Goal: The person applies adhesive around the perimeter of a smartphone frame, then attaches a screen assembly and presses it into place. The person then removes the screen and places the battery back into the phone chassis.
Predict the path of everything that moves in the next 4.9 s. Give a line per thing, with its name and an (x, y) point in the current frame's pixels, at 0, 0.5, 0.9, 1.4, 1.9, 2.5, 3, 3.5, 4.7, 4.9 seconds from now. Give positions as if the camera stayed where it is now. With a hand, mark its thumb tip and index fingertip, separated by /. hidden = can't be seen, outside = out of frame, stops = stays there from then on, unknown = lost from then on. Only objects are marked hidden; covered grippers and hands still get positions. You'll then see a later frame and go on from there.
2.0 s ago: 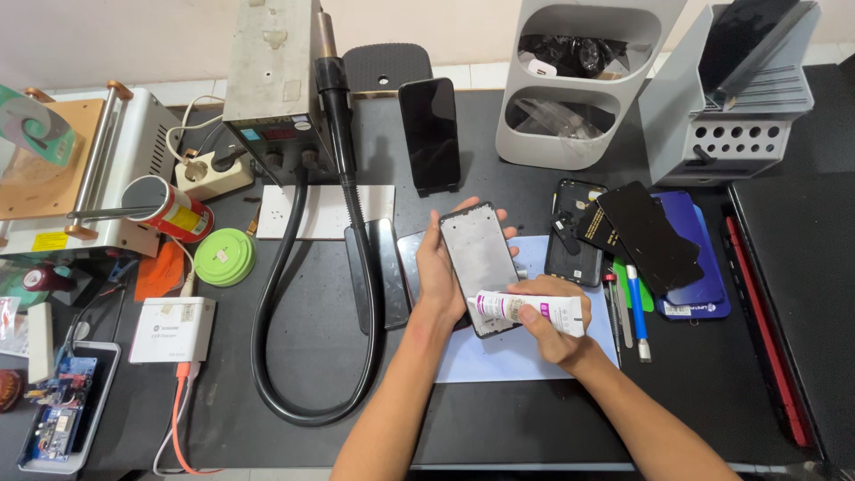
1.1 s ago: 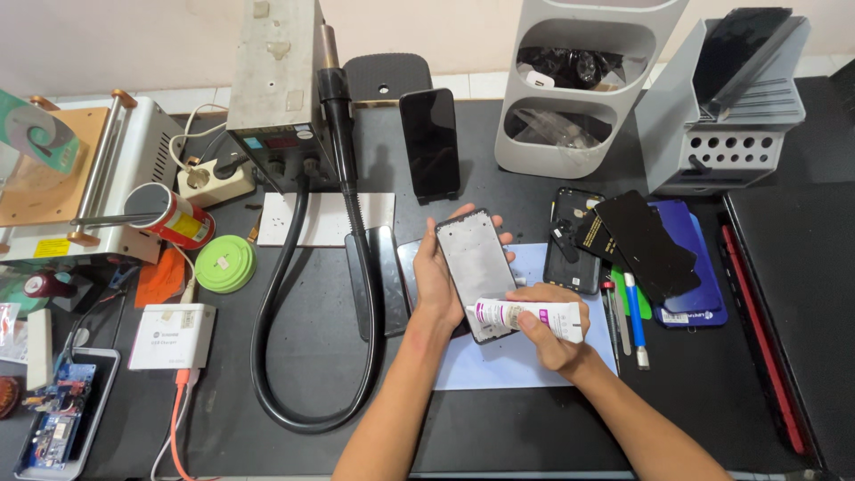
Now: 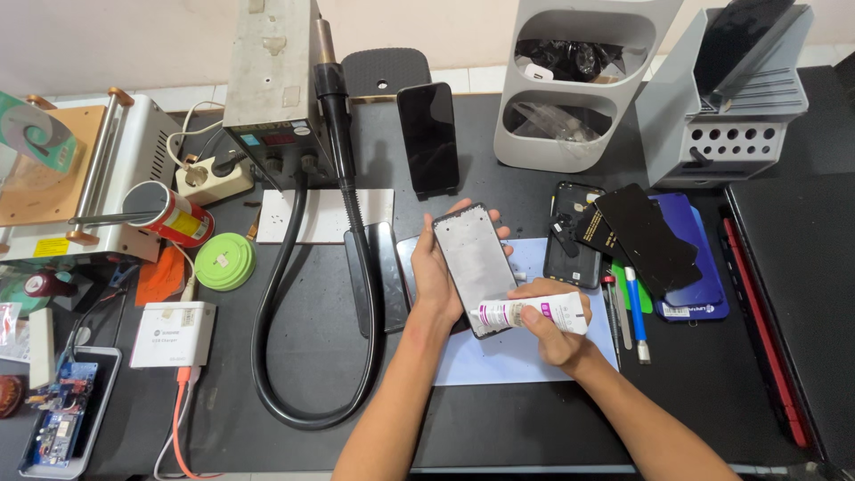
smartphone frame with gray metal plate: (480, 271) (478, 271) (475, 270) (475, 270) (478, 270) (479, 248) (476, 237) stops
white and purple adhesive tube: (530, 314) (528, 313) (528, 313) (530, 313) (541, 284) (542, 257) (532, 279) stops
left hand: (425, 216)/(471, 200) (422, 216)/(468, 199) (420, 216)/(465, 199) (419, 216)/(466, 199) (415, 224)/(464, 203) (435, 218)/(484, 195) (443, 224)/(493, 202) stops
right hand: (529, 310)/(513, 296) (528, 310)/(513, 295) (527, 310)/(513, 296) (527, 310)/(513, 299) (551, 273)/(525, 275) (561, 246)/(535, 247) (535, 274)/(517, 264) (526, 277)/(509, 267) stops

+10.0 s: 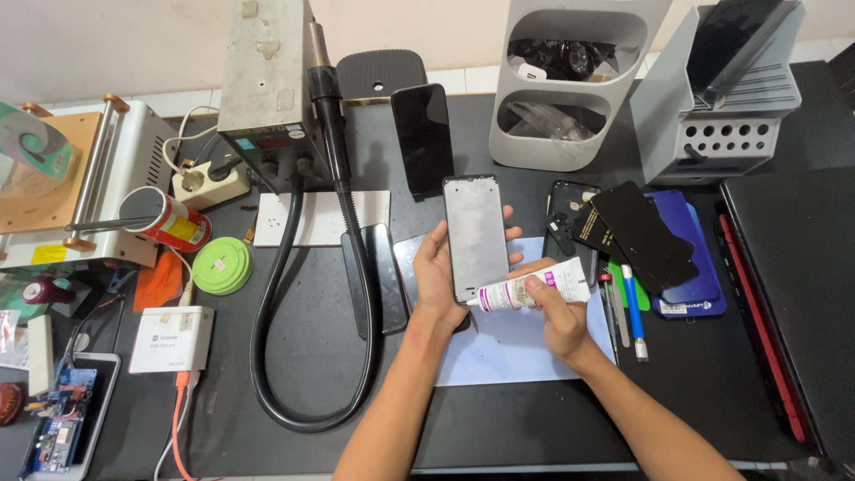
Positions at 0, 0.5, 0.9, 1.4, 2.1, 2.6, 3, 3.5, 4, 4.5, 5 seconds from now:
white and purple adhesive tube: (532, 290) (534, 287) (537, 287) (530, 290) (530, 289) (542, 285) (546, 284) (548, 282) (549, 283) (557, 280) (556, 280)
right hand: (534, 282)/(513, 282) (537, 279)/(516, 280) (540, 278)/(519, 280) (532, 281)/(510, 278) (534, 280)/(511, 278) (545, 275)/(522, 278) (549, 276)/(528, 279) (552, 272)/(531, 276) (550, 275)/(529, 277) (561, 270)/(539, 273) (558, 270)/(536, 274)

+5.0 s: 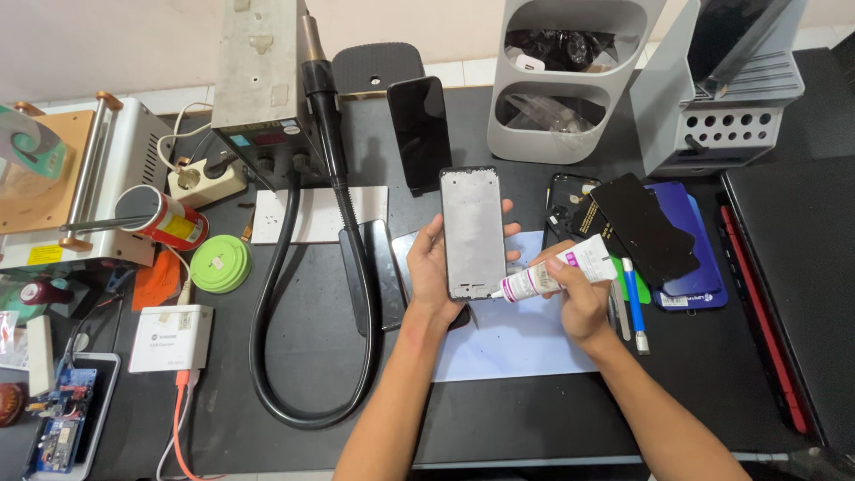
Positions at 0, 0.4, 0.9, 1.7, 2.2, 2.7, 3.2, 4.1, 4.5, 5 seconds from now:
smartphone frame with gray metal plate: (473, 232) (473, 233) (471, 232) (473, 232) (472, 231) (473, 232) (472, 231) (494, 247) (494, 255) (499, 258)
white and purple adhesive tube: (556, 274) (559, 273) (561, 272) (562, 273) (569, 271) (565, 274) (572, 270) (620, 223) (607, 214) (594, 230)
left hand: (439, 216)/(492, 194) (439, 216)/(489, 192) (438, 215)/(488, 191) (440, 217)/(490, 192) (438, 216)/(490, 192) (438, 216)/(489, 193) (437, 216)/(488, 190) (462, 230)/(501, 198) (461, 222)/(516, 213) (469, 226)/(523, 219)
right hand: (558, 264)/(536, 268) (561, 262)/(543, 269) (562, 261)/(543, 268) (564, 262)/(545, 269) (571, 262)/(551, 267) (565, 264)/(548, 270) (574, 261)/(554, 266) (621, 215)/(616, 194) (600, 210)/(596, 196) (579, 229)/(588, 206)

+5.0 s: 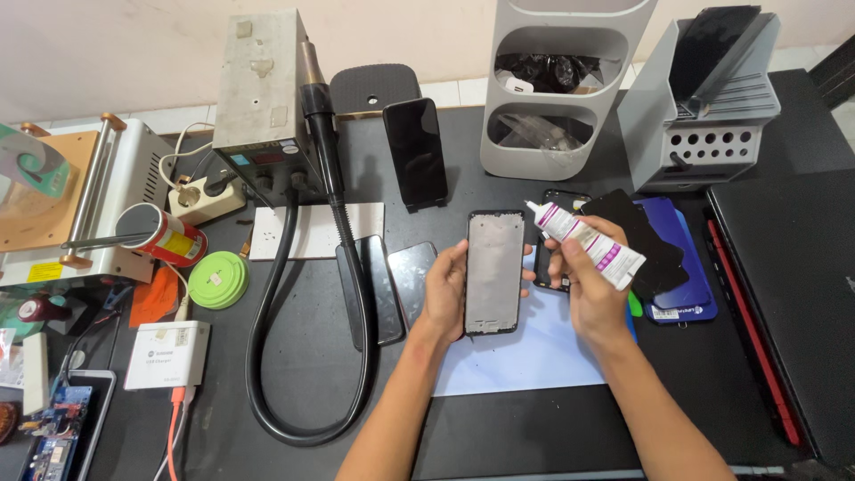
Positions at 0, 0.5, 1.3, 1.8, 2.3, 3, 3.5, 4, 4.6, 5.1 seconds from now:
smartphone frame with gray metal plate: (494, 273) (489, 271) (491, 272) (491, 271) (491, 271) (492, 270) (473, 262) (497, 288) (512, 299) (513, 299)
white and purple adhesive tube: (586, 244) (571, 255) (549, 262) (554, 261) (559, 260) (563, 258) (576, 235) (578, 236) (572, 253) (568, 253)
left hand: (464, 242)/(517, 234) (456, 240)/(512, 230) (456, 243)/(505, 240) (456, 241)/(510, 238) (458, 238)/(517, 235) (458, 241)/(514, 232) (432, 243)/(439, 198) (442, 240)/(485, 217) (453, 245)/(505, 229) (454, 248)/(508, 236)
right hand: (572, 244)/(580, 221) (558, 260)/(571, 228) (538, 272)/(547, 238) (544, 270)/(554, 236) (550, 269)/(560, 237) (556, 266)/(563, 237) (559, 239)/(572, 212) (567, 241)/(564, 215) (562, 247)/(555, 229) (557, 249)/(552, 230)

